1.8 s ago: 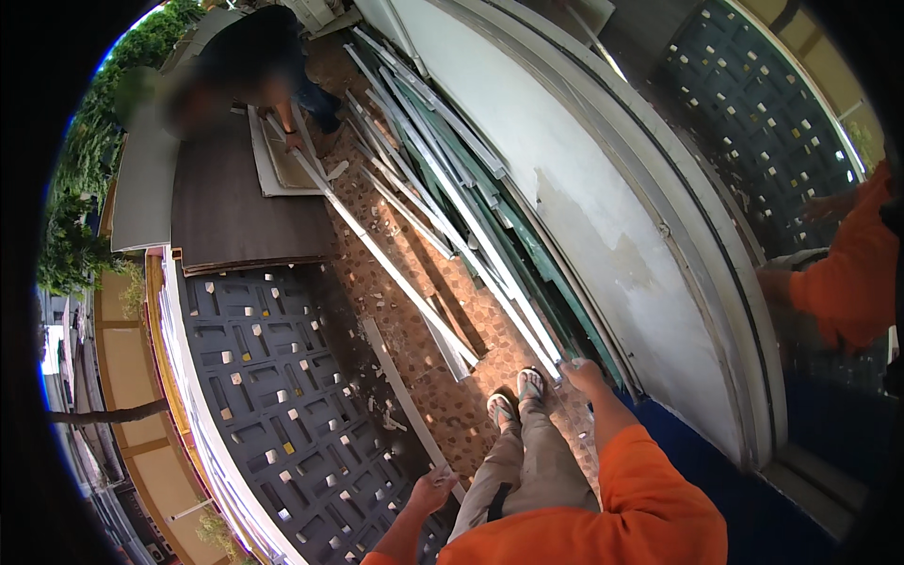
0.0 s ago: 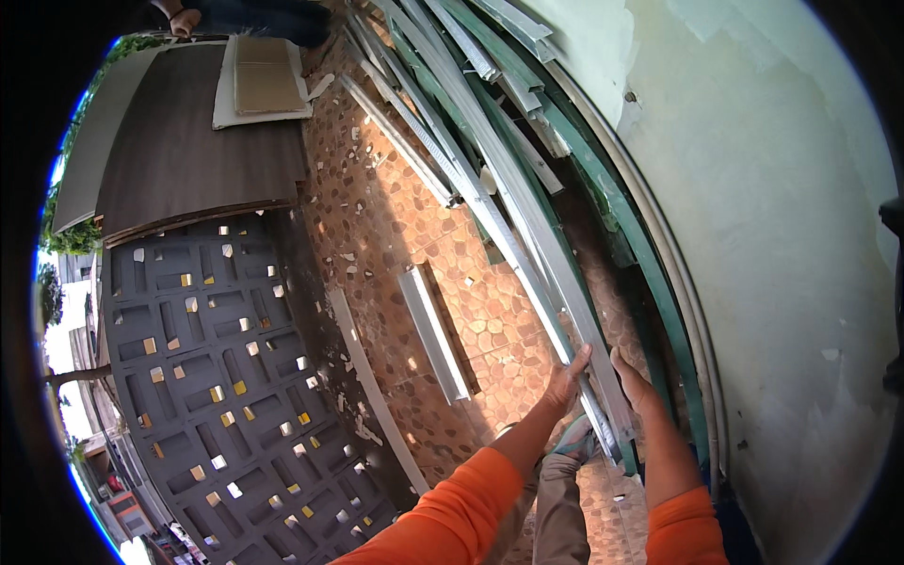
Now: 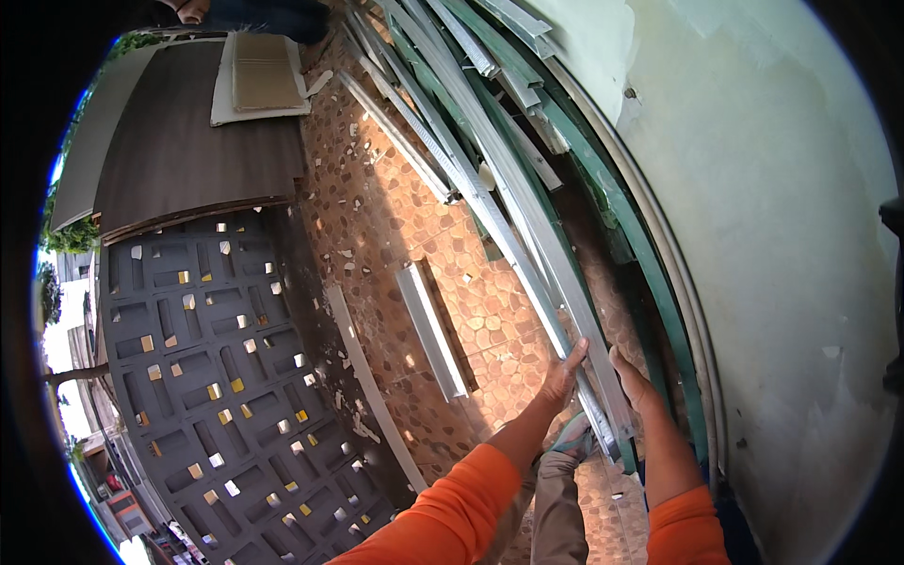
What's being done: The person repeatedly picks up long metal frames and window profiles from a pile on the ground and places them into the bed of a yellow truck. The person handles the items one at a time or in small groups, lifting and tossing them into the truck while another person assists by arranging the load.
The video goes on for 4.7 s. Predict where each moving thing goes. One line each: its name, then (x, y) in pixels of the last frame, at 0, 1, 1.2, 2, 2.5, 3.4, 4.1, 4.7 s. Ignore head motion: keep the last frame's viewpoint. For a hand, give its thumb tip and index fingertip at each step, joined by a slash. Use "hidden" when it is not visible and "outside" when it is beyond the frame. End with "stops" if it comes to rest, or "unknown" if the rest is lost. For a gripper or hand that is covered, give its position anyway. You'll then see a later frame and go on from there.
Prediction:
bundle of long silver and green metal profiles: (523, 216) (381, 303) (365, 369) (333, 543) outside outside hidden hidden
left hand: (584, 339)/(586, 337) (559, 445)/(569, 425) (539, 484)/(547, 455) outside/(438, 550) outside unknown
right hand: (611, 344)/(599, 348) (546, 498)/(565, 456) (519, 524)/(540, 484) outside outside outside outside outside

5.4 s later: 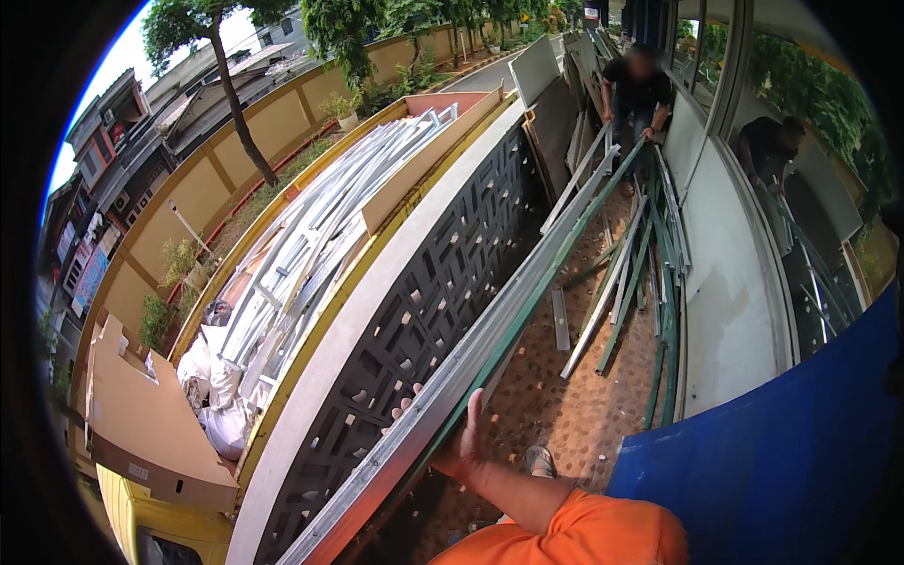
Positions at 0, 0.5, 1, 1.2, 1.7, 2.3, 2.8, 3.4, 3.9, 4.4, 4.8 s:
bundle of long silver and green metal profiles: (466, 364) (411, 340) (355, 299) (335, 284) (295, 257) (265, 235) (293, 228) stops
left hand: outside outside outside/(141, 525) (168, 542)/(128, 488) (141, 470)/(115, 424) (152, 370)/(139, 341) (233, 318)/(217, 300) (290, 427)/(290, 432) (288, 423)/(285, 424) (278, 414)/(267, 410) (288, 421)/(270, 412)
right hand: (486, 390)/(418, 386) (410, 388)/(322, 379) (312, 290)/(246, 277) (299, 250)/(246, 241) (249, 215)/(209, 223) (229, 179)/(206, 195) (277, 234)/(285, 250) (330, 285)/(338, 294) (447, 422)/(455, 434) (494, 488)/(510, 486) outside

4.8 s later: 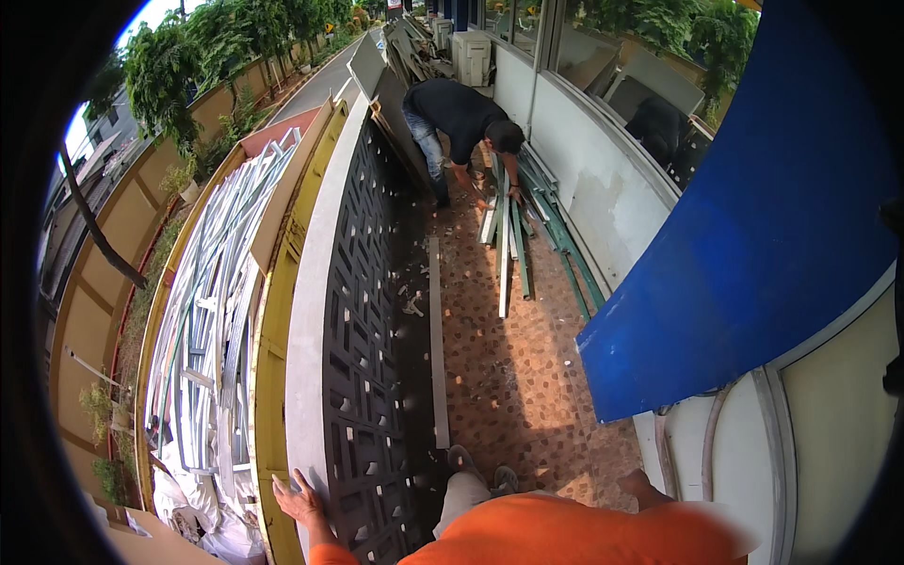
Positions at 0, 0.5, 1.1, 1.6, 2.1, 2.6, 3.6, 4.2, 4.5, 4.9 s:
left hand: (294, 471)/(271, 476) (294, 472)/(271, 476) (448, 458)/(414, 443) (490, 458)/(460, 459) (486, 452)/(458, 459) (509, 413)/(483, 414) (499, 452)/(493, 442) (519, 437)/(495, 437) (520, 437)/(493, 441) (507, 466)/(484, 472)
right hand: (619, 480)/(627, 482) (566, 444)/(574, 443) (594, 423)/(599, 424) (629, 421)/(633, 423) (595, 391)/(594, 394) (600, 339)/(596, 343) (593, 351)/(590, 353) (595, 359)/(591, 364) (584, 359)/(582, 363) (581, 363)/(578, 364)

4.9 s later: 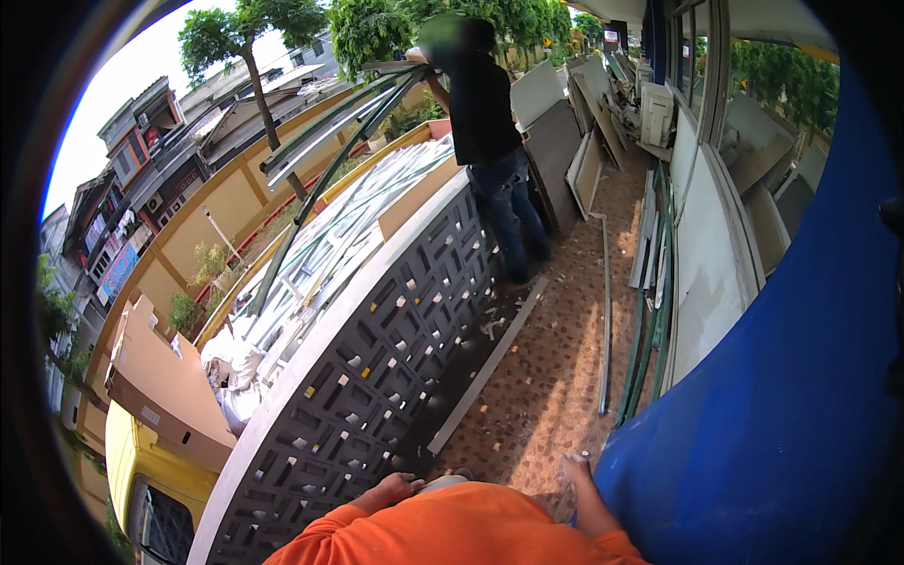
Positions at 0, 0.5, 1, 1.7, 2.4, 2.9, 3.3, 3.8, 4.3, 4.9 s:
left hand: (423, 484)/(411, 477) (436, 462)/(428, 460) (433, 400)/(428, 399) (427, 390)/(420, 398) (429, 399)/(421, 405) (465, 379)/(460, 386) (448, 395)/(444, 405) (442, 396)/(439, 401) (463, 425)/(457, 430) (458, 446)/(455, 443)
right hand: (559, 454)/(562, 455) (574, 450)/(576, 453) (576, 437)/(578, 444) (561, 443)/(570, 449) (576, 441)/(583, 450) (604, 417)/(613, 424) (587, 425)/(596, 432) (563, 480)/(570, 489) (586, 474)/(592, 479) (586, 496)/(586, 502)

